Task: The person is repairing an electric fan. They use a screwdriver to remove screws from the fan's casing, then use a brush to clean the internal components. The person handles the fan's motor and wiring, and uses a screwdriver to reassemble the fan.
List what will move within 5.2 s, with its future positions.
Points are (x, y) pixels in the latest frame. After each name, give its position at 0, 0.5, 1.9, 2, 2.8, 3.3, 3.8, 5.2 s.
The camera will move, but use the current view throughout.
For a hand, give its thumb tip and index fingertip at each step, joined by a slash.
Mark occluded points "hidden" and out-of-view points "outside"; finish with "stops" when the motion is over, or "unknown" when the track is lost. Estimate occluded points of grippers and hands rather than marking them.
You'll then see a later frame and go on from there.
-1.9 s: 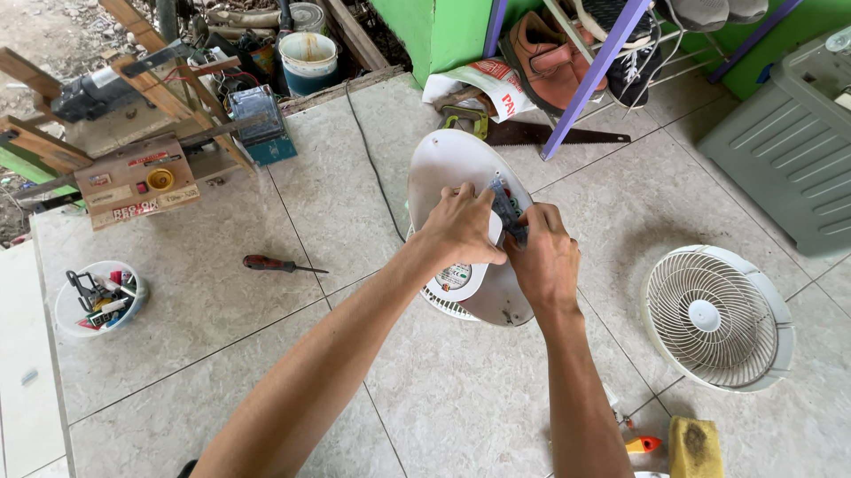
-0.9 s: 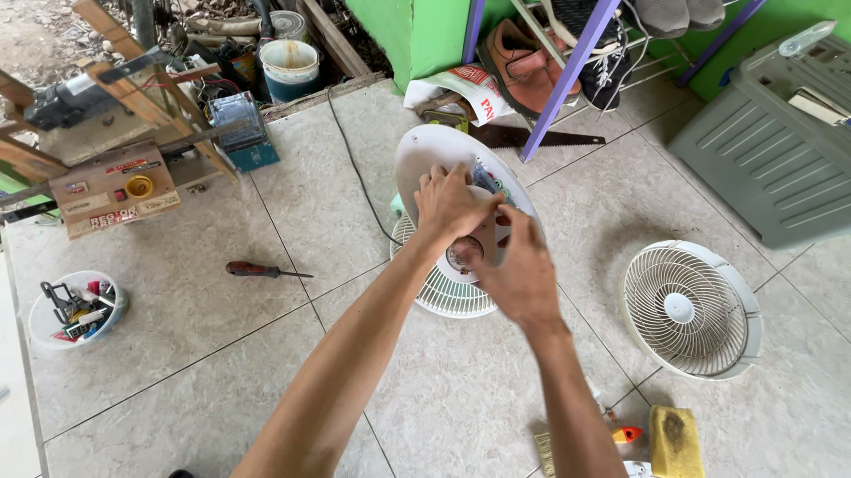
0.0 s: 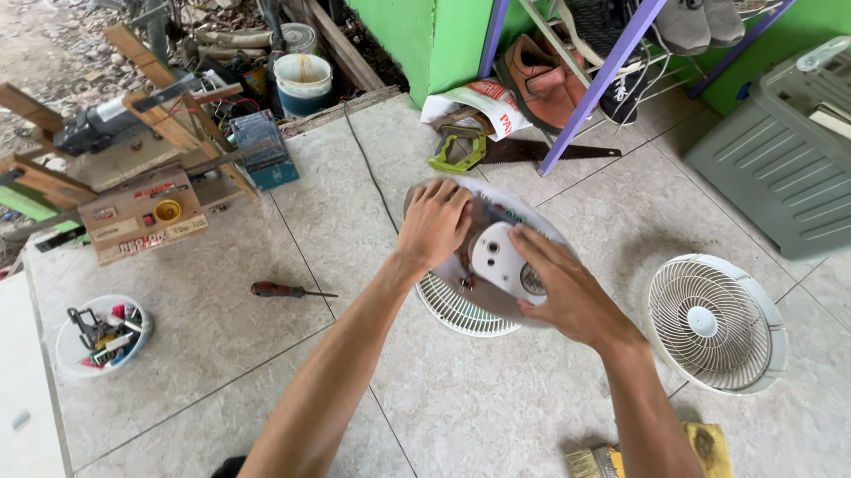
electric fan with oval white housing: (489, 250) (478, 242) (473, 244) (476, 242) (468, 243) (474, 245) (464, 238) (477, 248)
left hand: (471, 210)/(468, 200) (465, 223)/(466, 201) (469, 266)/(492, 228) (470, 248)/(490, 216) (461, 241)/(468, 168) (449, 229)/(472, 167) (449, 228)/(470, 157) (470, 239)/(478, 243)
right hand: (513, 311)/(510, 228) (501, 302)/(498, 232) (490, 305)/(513, 242) (484, 305)/(515, 242) (485, 307)/(512, 244) (462, 301)/(513, 237) (473, 290)/(509, 225) (480, 299)/(508, 228)

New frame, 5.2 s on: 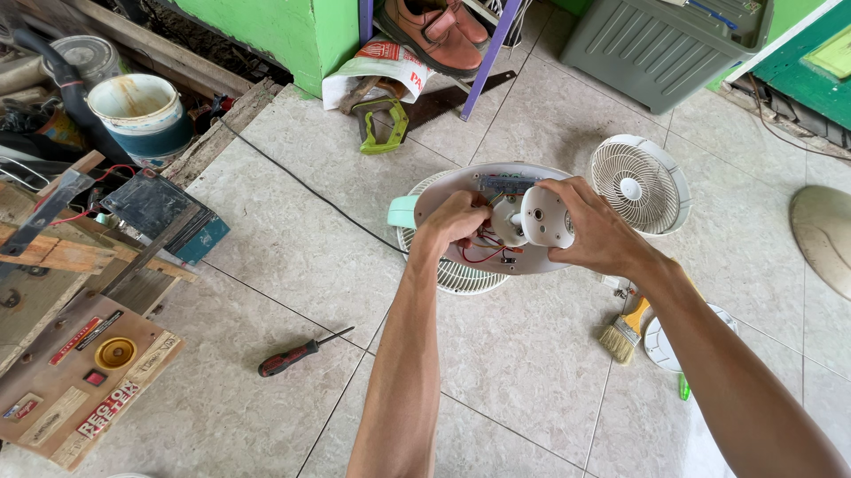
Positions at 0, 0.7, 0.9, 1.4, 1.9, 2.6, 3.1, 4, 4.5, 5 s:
electric fan with oval white housing: (495, 219) (496, 219) (495, 219) (498, 218) (510, 220) (519, 226) (506, 223) stops
white fan mounting bracket with small motor: (545, 218) (547, 218) (546, 218) (548, 215) (614, 171) (695, 150) (623, 191) (616, 205) (600, 210) (601, 211)
left hand: (487, 214)/(489, 214) (496, 222)/(494, 218) (492, 224)/(489, 216) (487, 208)/(485, 204) (499, 204)/(493, 184) (512, 219)/(512, 212) (470, 227)/(466, 221) (499, 220)/(474, 233) (509, 237)/(483, 226) (495, 236)/(483, 236)
right hand: (550, 264)/(540, 190) (549, 265)/(540, 184) (547, 264)/(543, 187) (551, 261)/(547, 182) (602, 196)/(641, 137) (718, 133)/(683, 136) (628, 179)/(630, 168) (613, 209)/(636, 182) (595, 210)/(621, 187) (596, 208)/(616, 189)

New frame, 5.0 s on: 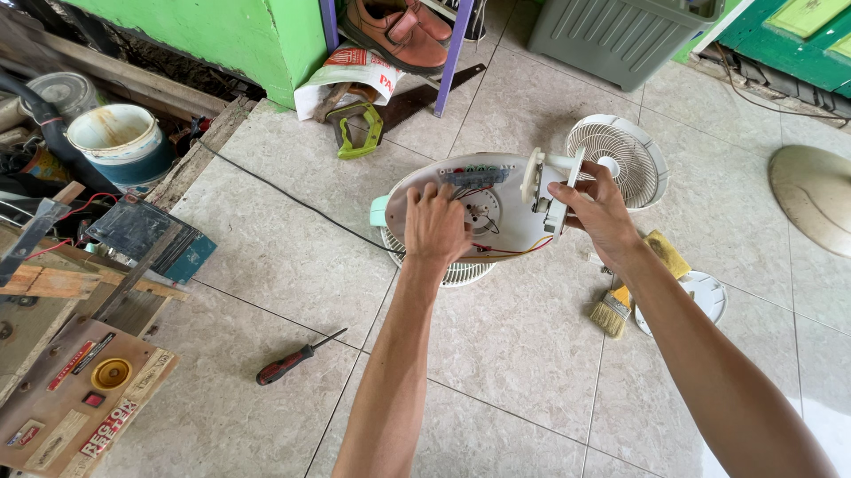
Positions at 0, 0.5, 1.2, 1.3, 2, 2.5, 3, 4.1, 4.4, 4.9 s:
white fan mounting bracket with small motor: (558, 189) (557, 189) (532, 203) (530, 203) (512, 193) (503, 194) (500, 193) (516, 197) (517, 201) (516, 190)
left hand: (464, 223)/(453, 225) (479, 238)/(456, 222) (490, 236)/(448, 215) (490, 230)/(449, 216) (475, 240)/(465, 233) (471, 242)/(458, 232) (479, 244)/(455, 238) (473, 197)/(460, 210) (478, 181)/(468, 185) (486, 190)/(489, 168)
right hand: (551, 186)/(572, 166) (552, 187)/(576, 167) (517, 239)/(542, 165) (515, 238)/(545, 164) (496, 230)/(525, 155) (486, 238)/(518, 156) (481, 239)/(515, 157) (499, 231)/(536, 161) (502, 247)/(528, 165) (507, 227)/(539, 160)

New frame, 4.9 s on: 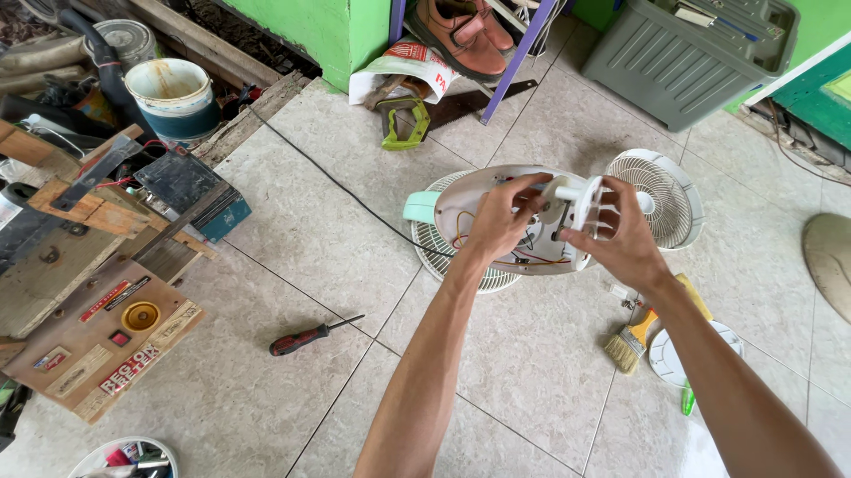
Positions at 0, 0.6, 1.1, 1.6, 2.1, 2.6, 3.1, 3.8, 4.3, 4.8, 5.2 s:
white fan mounting bracket with small motor: (574, 208) (578, 208) (577, 208) (578, 206) (571, 205) (584, 194) (581, 208) (594, 196) (598, 191) (586, 194) (601, 188)
left hand: (544, 203)/(549, 182) (553, 202)/(557, 175) (546, 192)/(555, 172) (542, 183)/(546, 178) (537, 175)/(542, 170) (557, 179)/(553, 170) (564, 175)/(558, 161) (564, 162)/(568, 140) (567, 171)/(563, 169) (555, 178)/(553, 199) (558, 212)/(550, 186)
right hand: (561, 243)/(602, 183) (568, 240)/(598, 183) (553, 237)/(594, 174) (557, 241)/(596, 171) (551, 250)/(578, 168) (573, 224)/(590, 155) (581, 234)/(582, 167) (591, 223)/(601, 151) (575, 218)/(617, 145) (575, 223)/(609, 142) (587, 216)/(626, 139)

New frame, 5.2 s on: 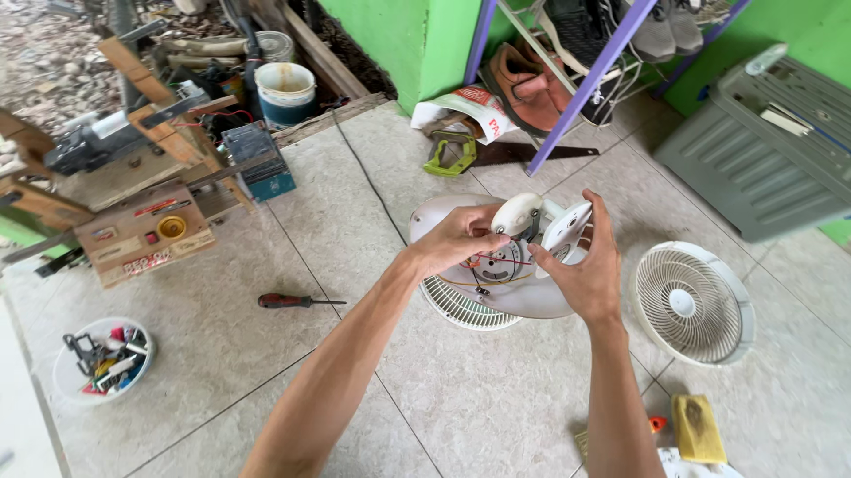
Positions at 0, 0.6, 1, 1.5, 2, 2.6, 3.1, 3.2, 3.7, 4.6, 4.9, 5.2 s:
white fan mounting bracket with small motor: (555, 232) (541, 235) (537, 234) (544, 238) (527, 242) (524, 238) (528, 241) (526, 241) (516, 242) (533, 231) (530, 233) (531, 240)
left hand: (507, 241)/(516, 220) (505, 231)/(496, 223) (502, 230)/(492, 225) (517, 236)/(519, 205) (505, 219)/(520, 207) (499, 211)/(512, 200) (511, 203)/(507, 217) (504, 198)/(499, 239) (498, 196)/(502, 206) (487, 218)/(477, 208) (482, 219)/(474, 214) (493, 216)/(494, 205)
right hand: (530, 252)/(585, 191) (521, 257)/(565, 197) (514, 260)/(563, 199) (535, 258)/(565, 196) (518, 271)/(543, 200) (510, 273)/(537, 193) (518, 274)/(543, 196) (518, 275)/(542, 197) (507, 282)/(526, 199) (517, 257)/(553, 198) (511, 266)/(548, 198) (512, 276)/(541, 205)

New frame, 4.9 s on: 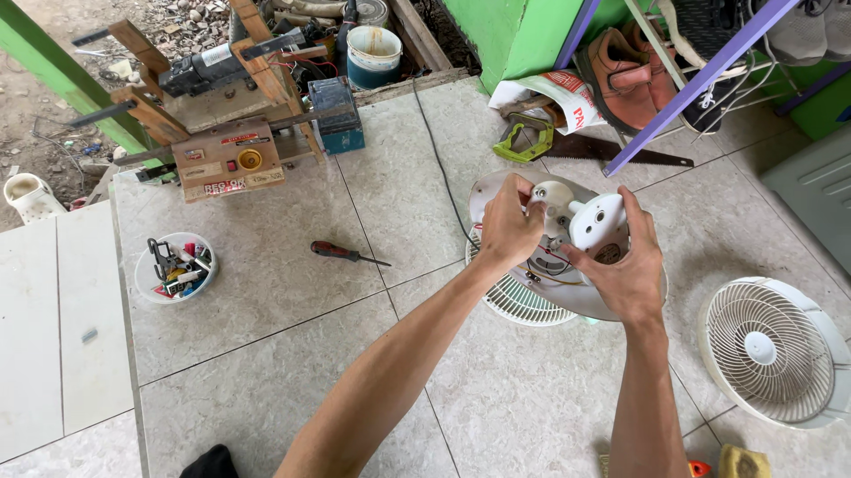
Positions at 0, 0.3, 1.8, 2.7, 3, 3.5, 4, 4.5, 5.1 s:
electric fan with oval white housing: (551, 248) (551, 248) (551, 248) (530, 241) (528, 239) (523, 235) (521, 232) (520, 236) (524, 241)
white fan mounting bracket with small motor: (590, 224) (590, 231) (594, 249) (590, 248) (577, 246) (561, 247) (552, 250) (540, 253) (538, 256)
left hand: (540, 202)/(533, 195) (553, 199)/(557, 188) (539, 249)/(557, 216) (550, 232)/(553, 243) (543, 237)/(543, 234) (535, 235)/(531, 240) (523, 232)/(536, 227) (537, 241)/(539, 240) (530, 248)/(543, 241)
right hand: (562, 255)/(619, 189) (560, 265)/(609, 195) (572, 283)/(600, 206) (562, 286)/(592, 208) (552, 287)/(579, 209) (549, 288)/(569, 204) (535, 288)/(574, 206) (520, 298)/(555, 224) (517, 299)/(549, 223)

